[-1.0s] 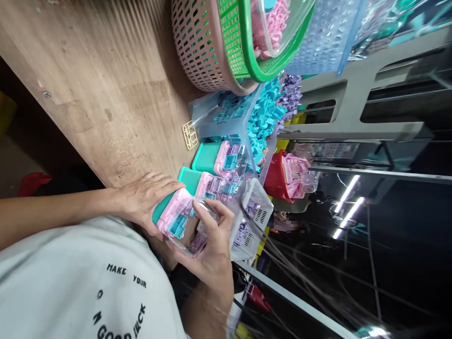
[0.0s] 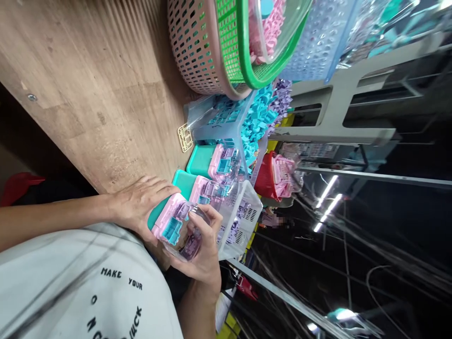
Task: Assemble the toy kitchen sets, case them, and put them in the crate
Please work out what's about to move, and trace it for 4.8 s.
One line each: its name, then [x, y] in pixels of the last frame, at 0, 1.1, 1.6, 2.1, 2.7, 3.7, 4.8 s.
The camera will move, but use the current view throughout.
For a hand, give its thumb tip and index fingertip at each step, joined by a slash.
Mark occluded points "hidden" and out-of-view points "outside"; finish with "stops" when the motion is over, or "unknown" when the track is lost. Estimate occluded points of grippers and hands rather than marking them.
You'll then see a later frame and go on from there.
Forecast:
right hand: [165, 244]/[187, 214] [169, 243]/[185, 215] [176, 242]/[176, 211] [168, 243]/[184, 216] [169, 246]/[185, 217] [173, 241]/[184, 213] [164, 244]/[191, 208]

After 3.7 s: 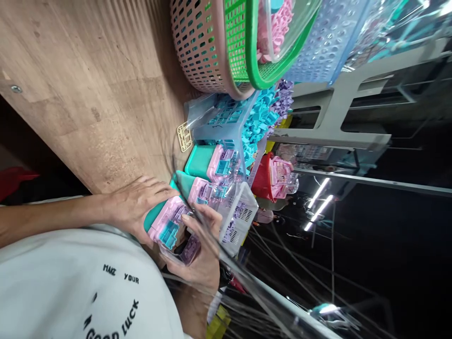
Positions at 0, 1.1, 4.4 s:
toy kitchen set with clear cover: [172, 227] [171, 223] [215, 213]
left hand: [158, 246]/[179, 200] [157, 243]/[184, 199] [195, 221]/[208, 205]
right hand: [168, 244]/[181, 217] [159, 247]/[189, 212] [189, 268]/[223, 281]

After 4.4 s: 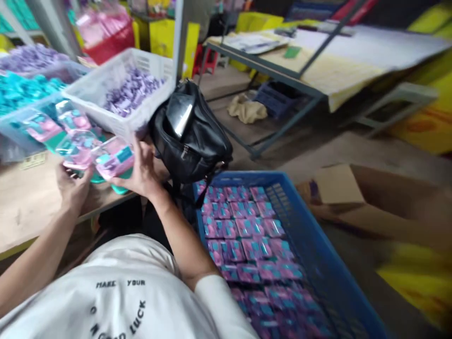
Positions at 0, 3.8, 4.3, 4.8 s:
toy kitchen set with clear cover: [76, 153] [229, 201] hidden hidden
toy kitchen set with clear cover: [44, 131] [44, 131] [44, 131] [48, 145]
left hand: [90, 169]/[70, 160] [207, 222]/[221, 216] [156, 188]/[142, 171] [64, 148]/[17, 140]
right hand: [104, 181]/[130, 138] [220, 201]/[226, 203] unknown

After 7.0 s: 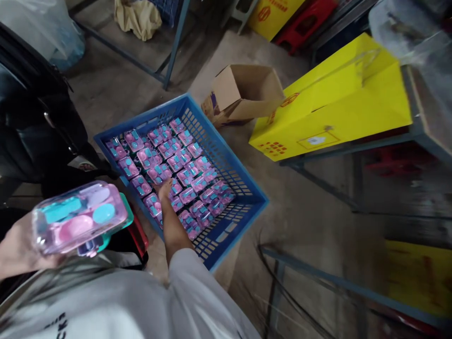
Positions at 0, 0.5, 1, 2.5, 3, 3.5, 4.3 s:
toy kitchen set with clear cover: hidden [148, 201] [185, 194] hidden hidden hidden hidden

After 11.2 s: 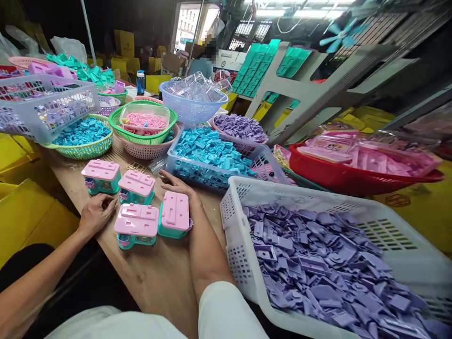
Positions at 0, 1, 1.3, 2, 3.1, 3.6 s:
pink and teal toy kitchen base: [174, 215] [174, 219] [170, 228] [165, 237] [156, 235] [156, 235]
left hand: [116, 201]/[114, 203] [114, 193]/[120, 192] [142, 191]/[150, 176] [123, 192]/[141, 174] [106, 158]/[115, 151] unknown
right hand: [158, 185]/[157, 172] [167, 231]/[166, 204] [142, 233]/[160, 199] [157, 226]/[173, 188] [152, 216]/[170, 189] [169, 212]/[187, 191]

